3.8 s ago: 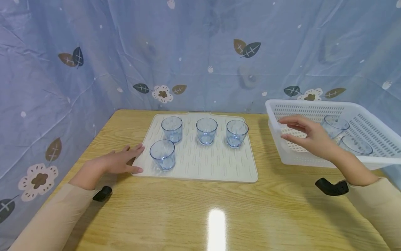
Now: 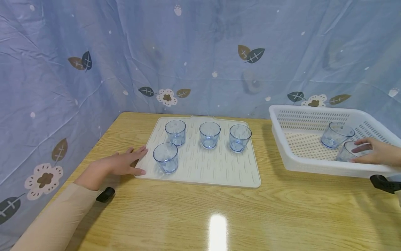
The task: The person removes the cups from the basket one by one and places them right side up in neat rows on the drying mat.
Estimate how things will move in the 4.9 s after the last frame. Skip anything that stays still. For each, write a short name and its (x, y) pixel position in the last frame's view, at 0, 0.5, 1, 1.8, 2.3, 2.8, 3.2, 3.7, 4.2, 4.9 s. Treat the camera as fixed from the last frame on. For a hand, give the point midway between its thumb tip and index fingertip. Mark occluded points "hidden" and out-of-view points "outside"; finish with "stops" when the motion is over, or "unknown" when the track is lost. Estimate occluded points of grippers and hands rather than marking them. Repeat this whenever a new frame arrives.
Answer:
clear blue cup: hidden hidden (355, 146) (354, 138) (346, 135) (335, 130) (323, 128) (311, 126) (297, 128) (275, 131)

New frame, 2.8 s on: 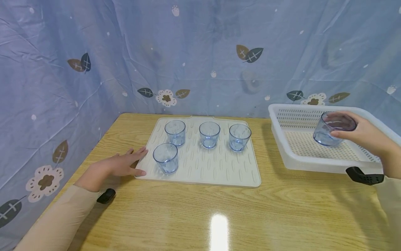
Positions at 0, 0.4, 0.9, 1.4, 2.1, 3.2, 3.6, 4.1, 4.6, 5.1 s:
clear blue cup: (334, 128) (323, 126) (310, 125) (296, 126) (274, 130) (238, 141) (226, 148) (215, 155) (208, 158) (207, 161)
right hand: (329, 124) (319, 122) (307, 121) (293, 123) (269, 128) (234, 139) (222, 146) (210, 153) (204, 157) (203, 161)

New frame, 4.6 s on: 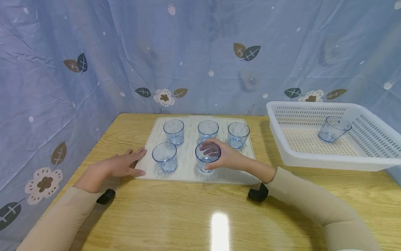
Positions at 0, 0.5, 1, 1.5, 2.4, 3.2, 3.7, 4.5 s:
right hand: (203, 156) (202, 159) (202, 159) (207, 156) (234, 135) (279, 100) (312, 81) (343, 91)

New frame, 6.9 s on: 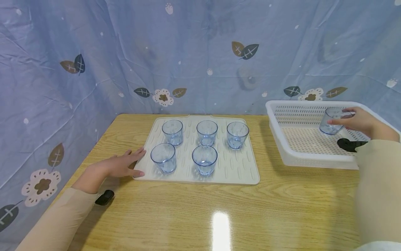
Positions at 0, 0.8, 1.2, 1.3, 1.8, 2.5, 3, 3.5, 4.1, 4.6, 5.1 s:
clear blue cup: (334, 121) (334, 113) (332, 110) (331, 108) (332, 106) (327, 102) (312, 103) (294, 107) (278, 115) (264, 128) (252, 143)
right hand: (341, 114) (340, 103) (335, 101) (335, 100) (332, 98) (327, 96) (311, 97) (293, 101) (274, 111) (259, 126) (247, 141)

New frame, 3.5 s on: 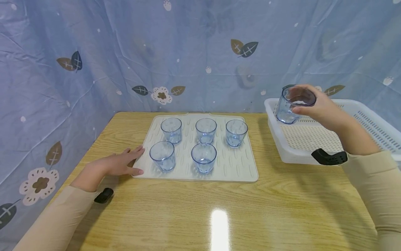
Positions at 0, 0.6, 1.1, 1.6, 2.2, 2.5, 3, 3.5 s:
clear blue cup: (294, 105) (277, 113) (263, 126) (251, 141) (244, 153) (243, 155) (241, 158) hidden
right hand: (292, 99) (273, 109) (258, 124) (246, 139) (240, 152) (239, 154) (238, 158) unknown

